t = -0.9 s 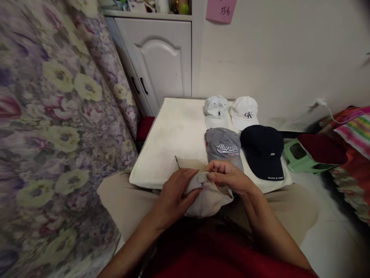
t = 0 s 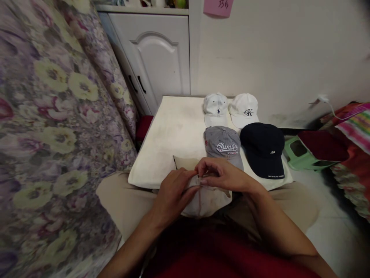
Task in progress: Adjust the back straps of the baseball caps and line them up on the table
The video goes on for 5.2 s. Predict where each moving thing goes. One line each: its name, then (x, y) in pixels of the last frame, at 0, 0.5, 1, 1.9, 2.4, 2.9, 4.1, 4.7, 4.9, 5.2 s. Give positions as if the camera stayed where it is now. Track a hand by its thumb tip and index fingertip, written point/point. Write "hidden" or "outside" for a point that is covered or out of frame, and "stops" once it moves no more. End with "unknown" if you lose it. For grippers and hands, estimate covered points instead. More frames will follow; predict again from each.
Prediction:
right hand: (201, 183)/(201, 178) (202, 177)/(204, 178) (203, 178)/(203, 178) (208, 177)/(202, 177) (206, 178)/(202, 179) (206, 179)/(201, 180) (207, 178)/(208, 181) (204, 179)/(206, 179) (204, 178)/(206, 179) (204, 176)/(205, 176)

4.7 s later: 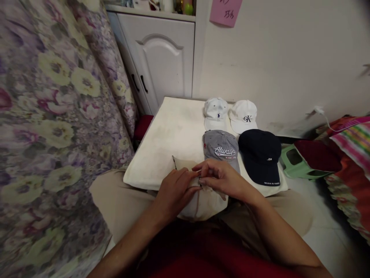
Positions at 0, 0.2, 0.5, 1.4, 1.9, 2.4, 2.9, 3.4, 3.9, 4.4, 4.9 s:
left hand: (202, 186)/(199, 177) (201, 186)/(197, 176) (201, 187)/(197, 175) (200, 187)/(200, 172) (197, 186)/(199, 172) (197, 186)/(195, 180) (199, 182)/(195, 184) (196, 179)/(192, 184) (191, 176)/(187, 185) (193, 175)/(188, 184) (194, 175)/(187, 187)
right hand: (201, 182)/(204, 182) (202, 181)/(203, 182) (202, 179)/(202, 179) (203, 184)/(203, 181) (202, 183)/(202, 176) (207, 182)/(207, 173) (203, 180)/(203, 172) (201, 181)/(199, 171) stops

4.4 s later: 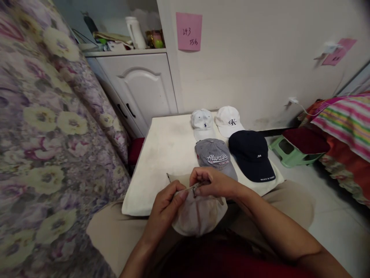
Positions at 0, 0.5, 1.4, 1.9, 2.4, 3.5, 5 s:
beige baseball cap: (199, 208) (198, 208) (197, 208) (195, 210) (193, 210) (192, 211) (182, 220)
left hand: (187, 192)/(185, 202) (188, 192)/(184, 205) (191, 192)/(183, 205) (193, 200)/(188, 208) (185, 197)/(177, 209) (188, 200)/(182, 210) (146, 191)/(158, 189)
right hand: (196, 196)/(193, 188) (196, 197)/(192, 186) (195, 195)/(192, 188) (195, 204)/(190, 191) (195, 204)/(187, 188) (189, 200)/(188, 188) (202, 166)/(197, 171)

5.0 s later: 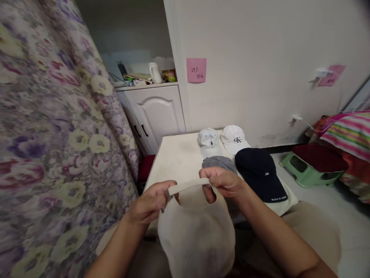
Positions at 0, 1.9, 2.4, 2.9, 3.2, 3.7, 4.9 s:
beige baseball cap: (196, 232) (188, 212) (181, 200) (176, 198) (176, 198) (176, 198) (175, 202)
left hand: (166, 202)/(174, 201) (161, 199)/(167, 198) (157, 179)/(165, 176) (158, 174)/(167, 171) (158, 175)/(167, 171) (159, 176)/(166, 173) (154, 201)/(155, 199)
right hand: (211, 181)/(207, 186) (200, 178)/(195, 179) (193, 168)/(189, 170) (186, 169)/(181, 169) (189, 171)/(185, 173) (190, 173)/(187, 173) (192, 193)/(191, 190)

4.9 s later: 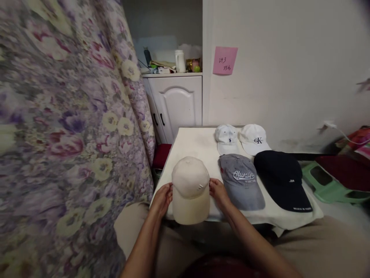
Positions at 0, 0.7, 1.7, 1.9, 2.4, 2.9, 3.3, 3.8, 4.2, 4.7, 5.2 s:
beige baseball cap: (191, 189) (193, 194) (188, 179) (193, 151) (198, 144) (199, 149) stops
left hand: (171, 185)/(172, 183) (175, 199)/(169, 192) (180, 201)/(170, 185) (185, 165)/(180, 155) (195, 155)/(193, 150) (195, 163)/(193, 162) (195, 164)/(193, 162) (195, 164)/(194, 162) (196, 167)/(194, 165) (196, 169)/(196, 166) (209, 176)/(207, 174)
right hand: (208, 183)/(206, 180) (211, 187)/(210, 181) (212, 189)/(212, 186) (212, 187)/(212, 185) (212, 185)/(211, 186) (212, 186)/(211, 186) (212, 186)/(211, 186) (212, 185)/(211, 186) (212, 186)/(211, 186) (211, 187)/(211, 187) (217, 203)/(214, 201)

